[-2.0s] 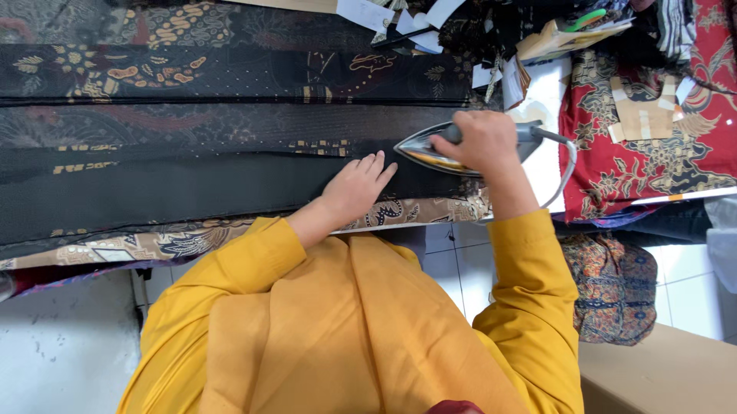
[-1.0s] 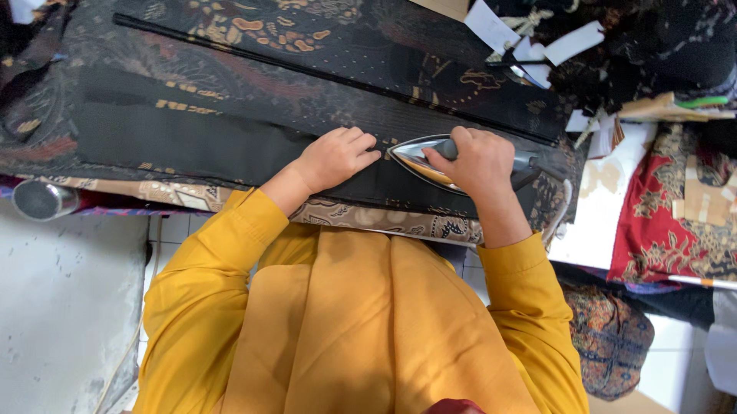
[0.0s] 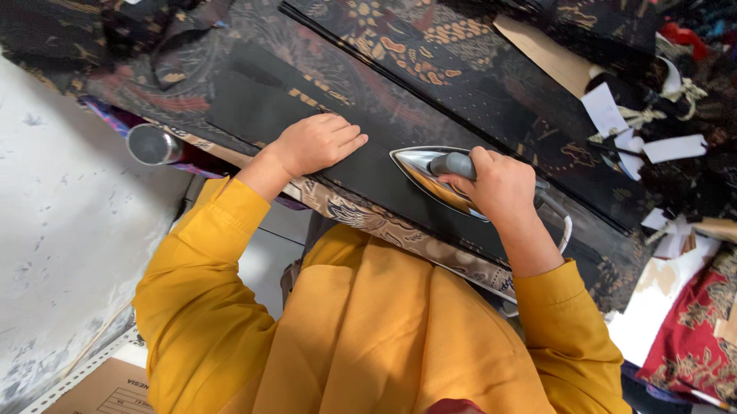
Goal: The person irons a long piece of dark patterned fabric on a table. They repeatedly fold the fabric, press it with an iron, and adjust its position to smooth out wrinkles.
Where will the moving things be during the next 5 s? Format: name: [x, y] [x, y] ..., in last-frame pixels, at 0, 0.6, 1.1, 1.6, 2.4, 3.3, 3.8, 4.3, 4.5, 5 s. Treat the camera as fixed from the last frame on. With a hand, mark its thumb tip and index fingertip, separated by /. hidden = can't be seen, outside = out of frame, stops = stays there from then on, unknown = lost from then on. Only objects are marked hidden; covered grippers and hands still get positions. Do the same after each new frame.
grey and chrome clothes iron: [455, 178] [397, 138] [388, 133] [341, 98] [291, 75] [717, 288] [685, 332] stops
long black batik fabric strip: [386, 179] [396, 182] [408, 181] [403, 171] [387, 162] [407, 179] [398, 184] [416, 198] [415, 212] [500, 134]
left hand: [347, 148]/[363, 138] [290, 109]/[297, 101] [254, 93]/[254, 93] [219, 63]/[224, 58] [190, 47]/[194, 26] [283, 106]/[291, 98] [366, 138]/[361, 137] [254, 112]/[262, 109] [256, 123]/[262, 121] outside
right hand: [439, 180]/[476, 167] [378, 136]/[414, 119] [371, 129]/[407, 109] [317, 93]/[352, 69] [255, 67]/[287, 45] [730, 301]/outside [703, 335]/[726, 355] [589, 274]/[598, 274] [595, 294]/[600, 298] [672, 248]/[668, 241]

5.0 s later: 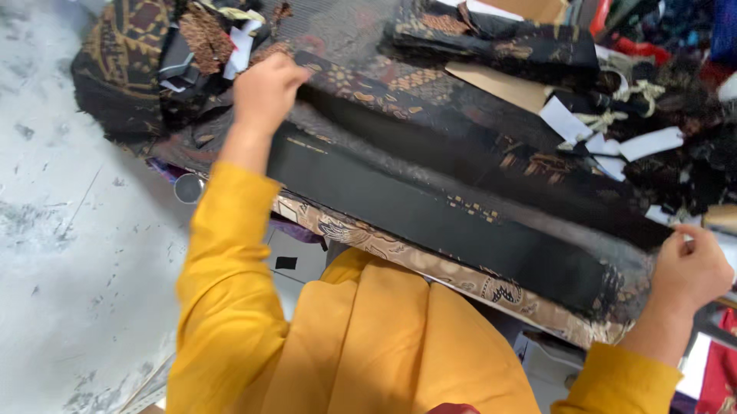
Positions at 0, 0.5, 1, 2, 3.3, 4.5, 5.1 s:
grey and chrome clothes iron: outside outside outside outside outside [650, 327] [577, 276]
long black batik fabric strip: [472, 161] [452, 156] [444, 149] [449, 141] stops
long black batik fabric strip: [426, 224] [426, 224] [426, 224] [439, 227] [463, 240] [433, 235] [432, 232]
left hand: [300, 78]/[304, 78] [316, 78]/[317, 69] [293, 91]/[272, 55] [490, 242]/[489, 233] [534, 278]/[554, 268] [539, 291]/[575, 281] [445, 228]/[460, 226]
right hand: [680, 244]/[674, 238] [620, 218]/[629, 217] [624, 235]/[627, 231] [537, 262]/[543, 257] [618, 312]/[617, 294] [641, 300]/[672, 311] [560, 255]/[589, 265]

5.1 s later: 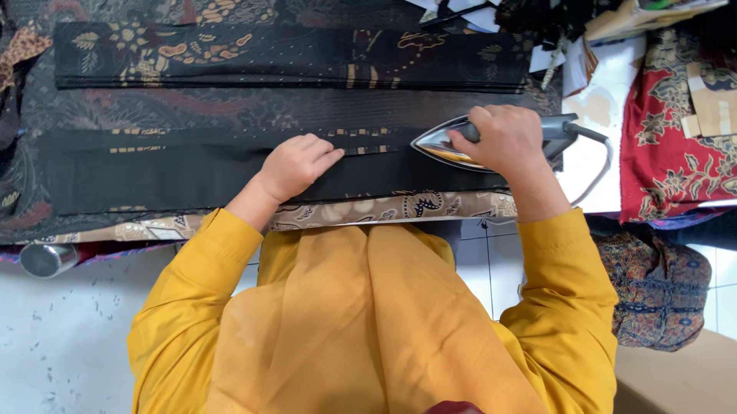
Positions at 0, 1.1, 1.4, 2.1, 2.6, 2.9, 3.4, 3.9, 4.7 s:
grey and chrome clothes iron: [481, 141] [365, 138] [344, 137] [250, 141] [246, 142] [244, 142] [199, 140] [135, 142] [120, 151]
long black batik fabric strip: [302, 178] [244, 176] [228, 175] [235, 179] [226, 185] [233, 184] [246, 182] [225, 175] [245, 177]
left hand: [326, 161]/[339, 151] [152, 165]/[159, 149] [148, 165]/[153, 148] [127, 169]/[132, 155] [82, 177]/[79, 173] [58, 180]/[56, 175] [40, 177]/[39, 166] [7, 171]/[8, 166] outside
right hand: [452, 132]/[481, 129] [343, 149]/[366, 119] [321, 144]/[342, 120] [217, 154]/[235, 123] [212, 156]/[227, 122] [210, 154]/[224, 120] [154, 150]/[168, 115] [78, 155]/[90, 119] [59, 170]/[74, 132]

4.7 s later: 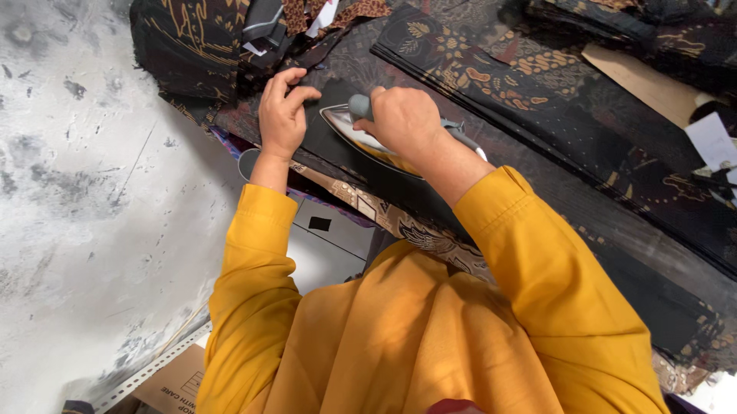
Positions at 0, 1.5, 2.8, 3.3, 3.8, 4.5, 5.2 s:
grey and chrome clothes iron: [378, 133] outside stops
long black batik fabric strip: [466, 219] [508, 247] [553, 141] [558, 142] [539, 139] [567, 140] [557, 140]
left hand: [303, 97]/[313, 95] [347, 143]/[350, 140] [386, 31]/[381, 9] [382, 35]/[380, 6] [448, 70]/[451, 67] [473, 104]/[488, 96] [372, 33]/[362, 31]
right hand: [353, 129]/[383, 110] [685, 324]/[693, 326] [725, 247]/[734, 246] [727, 267]/[734, 264] [701, 266]/[718, 263] [691, 261]/[702, 255] [699, 268]/[704, 260]

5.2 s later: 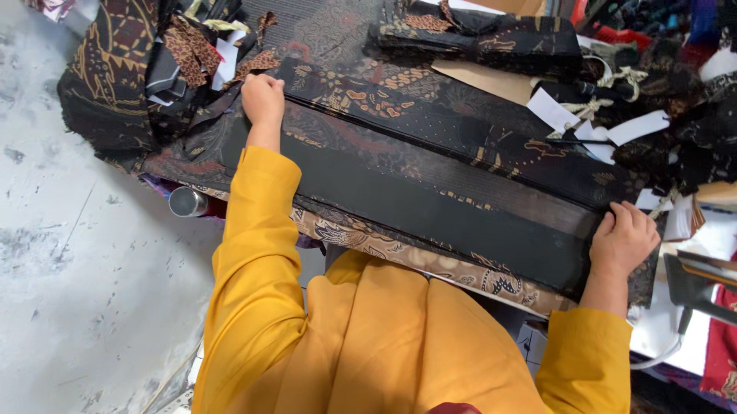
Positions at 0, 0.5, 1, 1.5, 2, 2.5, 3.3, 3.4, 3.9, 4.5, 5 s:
grey and chrome clothes iron: [705, 287] [705, 287] [705, 287] [705, 287] [705, 287] [705, 287] [705, 287] [705, 287] [691, 287] [581, 274] [569, 260]
long black batik fabric strip: [403, 207] [403, 207] [403, 207] [452, 234] [449, 226] [406, 214] [389, 213] [385, 213] stops
left hand: [281, 83]/[272, 83] [291, 89]/[284, 86] [376, 139]/[371, 117] [513, 230]/[508, 216] [515, 232]/[522, 228] [521, 245]/[542, 238] [524, 264]/[572, 266] [524, 263]/[572, 265] [518, 265]/[569, 262] [499, 255]/[520, 248] [429, 218]/[443, 211]
right hand: [609, 220]/[610, 212] [616, 225]/[616, 218] [593, 224]/[601, 223] [546, 245]/[553, 243] [585, 262]/[594, 258] [608, 275]/[608, 272] [608, 294]/[607, 277] [625, 301]/[634, 287] [706, 285]/outside [566, 253]/[594, 260] [545, 238]/[574, 245]

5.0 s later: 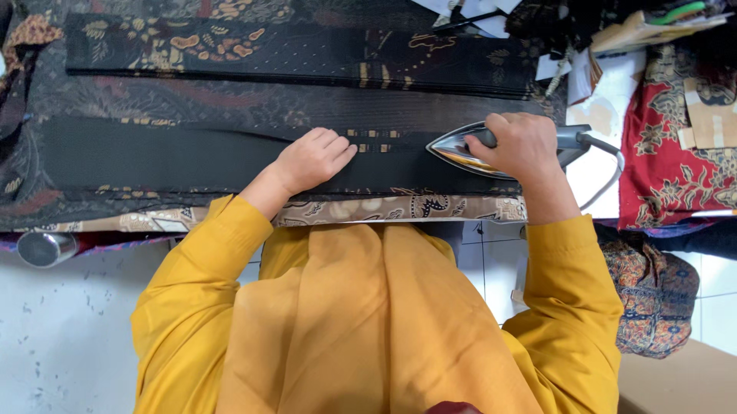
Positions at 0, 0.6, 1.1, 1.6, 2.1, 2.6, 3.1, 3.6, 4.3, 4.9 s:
grey and chrome clothes iron: [497, 148] [439, 136] [440, 138] [391, 143] [347, 143] [307, 130] [297, 165] [315, 154] [237, 180] [168, 169]
long black batik fabric strip: [294, 164] [318, 164] [300, 159] [302, 168] [322, 176] [319, 174] [341, 191] [335, 184] [325, 210] [338, 194]
left hand: [340, 160]/[352, 147] [310, 145]/[334, 132] [260, 151]/[284, 130] [249, 159]/[259, 143] [225, 161]/[233, 147] [210, 164]/[224, 139] [217, 157]/[232, 135] [159, 169]/[167, 152] [99, 196]/[104, 192] [76, 190]/[85, 187]
right hand: [468, 138]/[497, 137] [414, 142]/[431, 118] [425, 150]/[444, 124] [373, 149]/[403, 125] [327, 150]/[351, 121] [296, 144]/[306, 115] [272, 192]/[279, 159] [294, 171]/[304, 139] [212, 187]/[229, 156] [130, 177]/[145, 146]

